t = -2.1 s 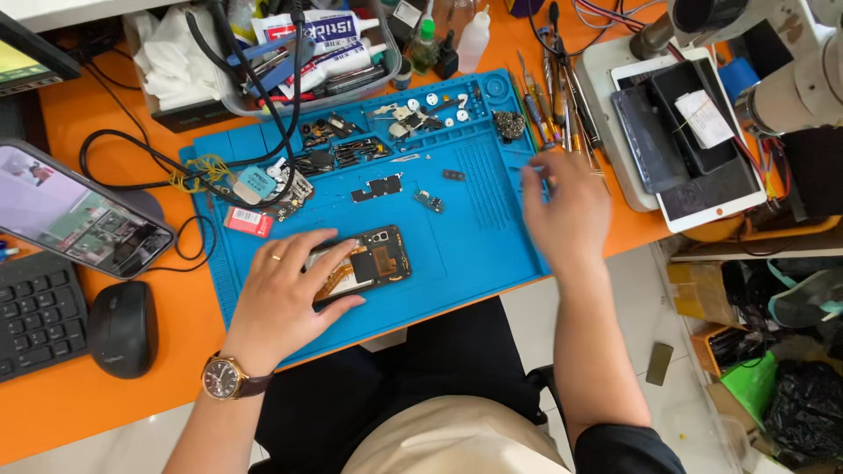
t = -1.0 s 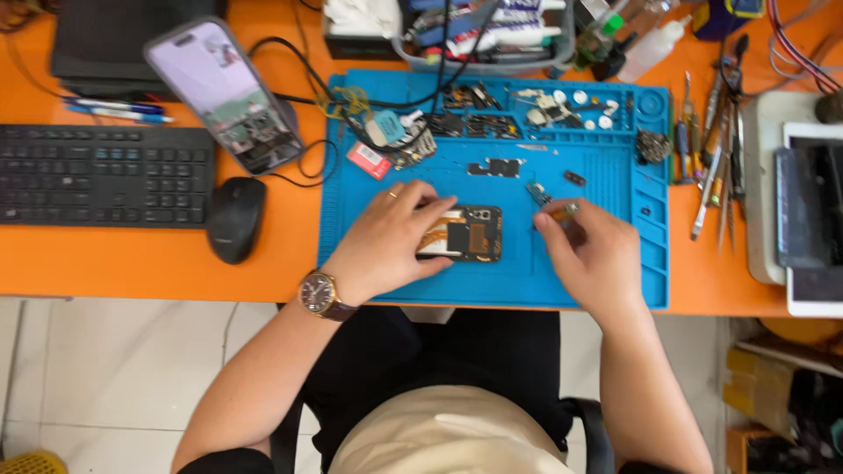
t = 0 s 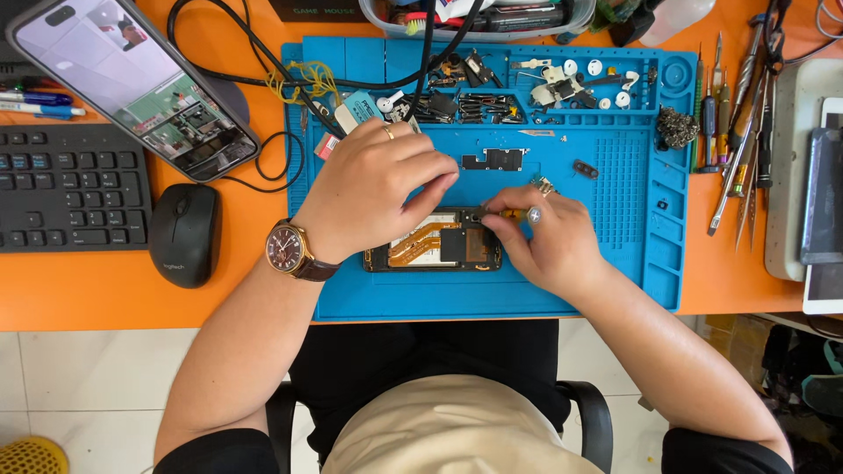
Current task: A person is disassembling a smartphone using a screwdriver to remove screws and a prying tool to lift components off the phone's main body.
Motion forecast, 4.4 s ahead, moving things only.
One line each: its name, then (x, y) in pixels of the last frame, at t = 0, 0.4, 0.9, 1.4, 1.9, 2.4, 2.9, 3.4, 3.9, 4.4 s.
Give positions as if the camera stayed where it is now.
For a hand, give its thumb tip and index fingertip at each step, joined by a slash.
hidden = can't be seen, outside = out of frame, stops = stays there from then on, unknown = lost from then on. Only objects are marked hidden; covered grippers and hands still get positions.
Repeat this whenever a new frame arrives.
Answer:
yellow-handled precision screwdriver: (514, 215) (505, 201) (540, 212) (575, 223) (609, 234) (590, 229) (571, 224) (553, 219) (547, 215) hidden
left hand: (449, 179)/(450, 184) (427, 168)/(420, 175) (443, 160)/(438, 180) (455, 220)/(453, 198) (454, 207)/(455, 207) (460, 204)/(454, 193) (470, 199)/(462, 193) (452, 171)/(448, 170) (457, 173)/(451, 175) (465, 182)/(470, 178)
right hand: (492, 217)/(495, 207) (467, 209)/(471, 200) (485, 220)/(494, 214) (504, 216)/(493, 219) (583, 228)/(596, 214) (462, 205)/(466, 194) (564, 237)/(567, 230) (538, 219)/(531, 215) (536, 208)/(528, 210) (538, 226)/(490, 190)

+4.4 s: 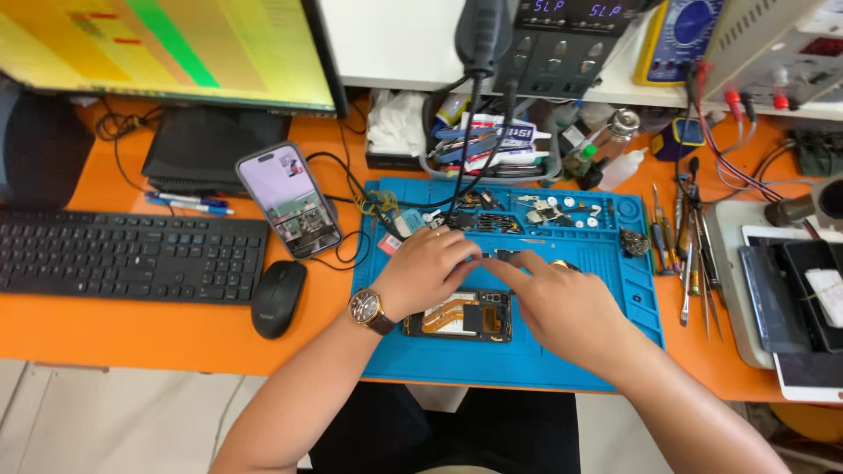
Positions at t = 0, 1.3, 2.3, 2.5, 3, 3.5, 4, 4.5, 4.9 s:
yellow-handled precision screwdriver: hidden (524, 294) hidden hidden (537, 304) (552, 327) (532, 326) (527, 323) (523, 321)
left hand: (475, 266)/(479, 265) (464, 262)/(467, 259) (455, 284)/(463, 275) (458, 282)/(469, 278) (478, 298)/(473, 299) (454, 279)/(450, 281) (465, 270)/(456, 269) (474, 278)/(467, 276) (478, 285)/(472, 290)
right hand: (528, 295)/(492, 269) (506, 296)/(503, 292) (495, 313)/(479, 300) (488, 312)/(473, 295) (512, 306)/(518, 300) (535, 322)/(540, 322) (518, 318)/(519, 325) (525, 330)/(484, 305) (511, 336)/(510, 302)

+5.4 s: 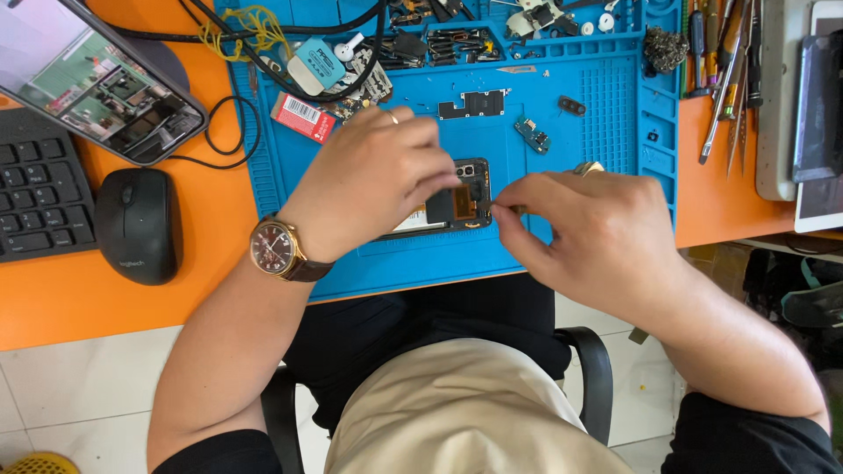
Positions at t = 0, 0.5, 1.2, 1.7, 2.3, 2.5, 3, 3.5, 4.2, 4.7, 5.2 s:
yellow-handled precision screwdriver: (523, 209) hidden hidden hidden (559, 229) (552, 228) (552, 226) hidden hidden hidden hidden
left hand: (458, 183)/(440, 184) (430, 158)/(404, 147) (435, 130)/(423, 120) (448, 208)/(457, 202) (418, 154)/(412, 151) (434, 168)/(423, 140) (328, 46)/(273, 68) (480, 166)/(414, 162) (464, 163)/(390, 178) (461, 166)/(421, 153) (459, 157)/(433, 140)
right hand: (504, 207)/(507, 212) (485, 234)/(492, 239) (504, 250)/(443, 223) (517, 235)/(506, 237) (542, 222)/(538, 219) (537, 224)/(533, 220) (543, 219)/(535, 215) (518, 216)/(519, 219) (518, 211)/(517, 212) (519, 218)/(491, 209) (513, 229)/(507, 220)

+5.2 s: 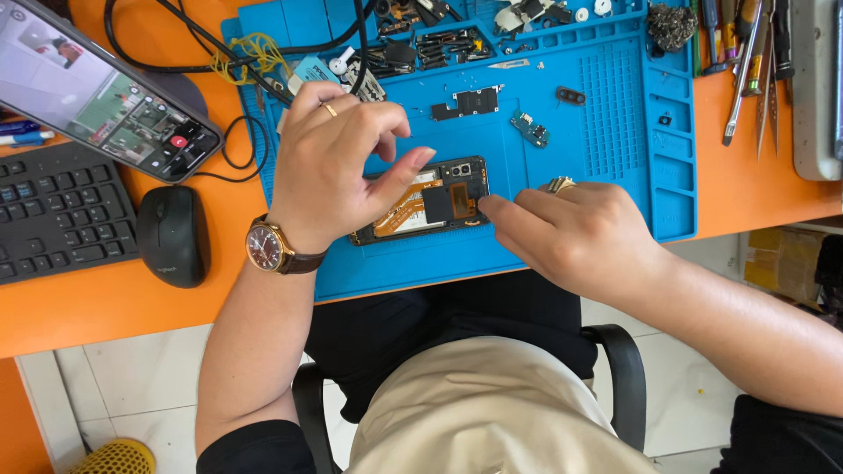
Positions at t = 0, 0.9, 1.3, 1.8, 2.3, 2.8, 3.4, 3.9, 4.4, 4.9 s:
yellow-handled precision screwdriver: hidden hidden (555, 195) (594, 181) (614, 188) (616, 190) (611, 180) (614, 181) (626, 176) (583, 156)
left hand: (431, 154)/(404, 139) (458, 185)/(448, 170) (469, 192)/(460, 190) (489, 205)/(480, 227) (493, 217)/(486, 215) (493, 208)/(483, 217) (498, 214)/(492, 214) (503, 213)/(496, 211) (380, 151)/(367, 148) (456, 249)/(437, 219)
right hand: (500, 221)/(492, 213) (513, 233)/(512, 232) (529, 196)/(531, 193) (580, 175)/(583, 173) (613, 181)/(613, 184) (615, 181)/(616, 186) (611, 175)/(616, 179) (613, 175)/(620, 177) (621, 172)/(638, 167) (556, 161)/(559, 154)

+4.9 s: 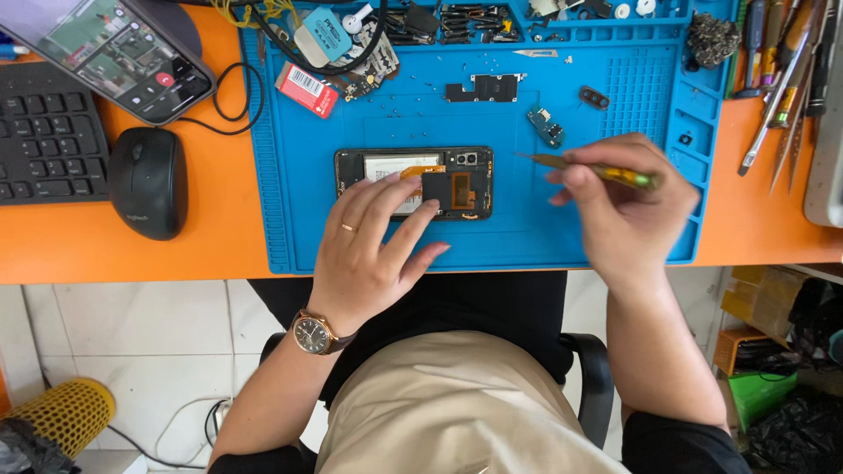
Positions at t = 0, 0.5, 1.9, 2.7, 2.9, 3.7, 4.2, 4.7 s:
yellow-handled precision screwdriver: (597, 170) (510, 154) (531, 165) (511, 161) (512, 157) (510, 159) (500, 169) hidden
left hand: (450, 245)/(435, 212) (442, 237)/(435, 206) (427, 146)/(433, 156) stops
right hand: (569, 170)/(572, 164) (483, 156)/(494, 145) (506, 163)/(511, 157) (490, 162)/(497, 154) (491, 159)/(499, 153) (486, 163)/(498, 154) (470, 167)/(485, 163) (487, 159)/(465, 172)

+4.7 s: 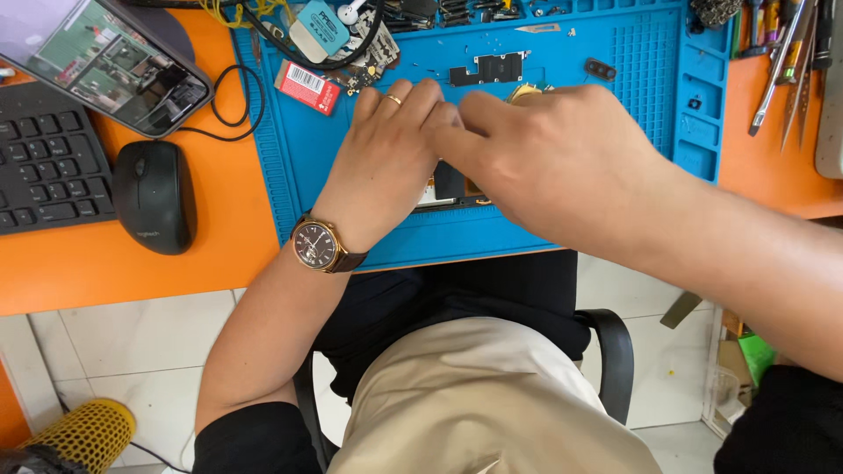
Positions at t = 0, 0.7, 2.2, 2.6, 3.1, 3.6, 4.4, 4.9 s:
yellow-handled precision screwdriver: hidden hidden (639, 152) (591, 172) (574, 172) (579, 169) (573, 171) (573, 172)
left hand: (429, 132)/(439, 139) (435, 133)/(442, 144) (464, 123)/(465, 131) (483, 120)/(482, 129) (502, 105)/(488, 134) (497, 108)/(487, 129) (502, 107)/(491, 125) (488, 108)/(488, 123)
right hand: (501, 137)/(480, 152) (513, 126)/(518, 136) (640, 141)/(646, 145) (569, 170)/(572, 169) (559, 171)/(559, 172) (563, 167)/(564, 163) (555, 171)/(558, 172) (555, 172)/(557, 173)

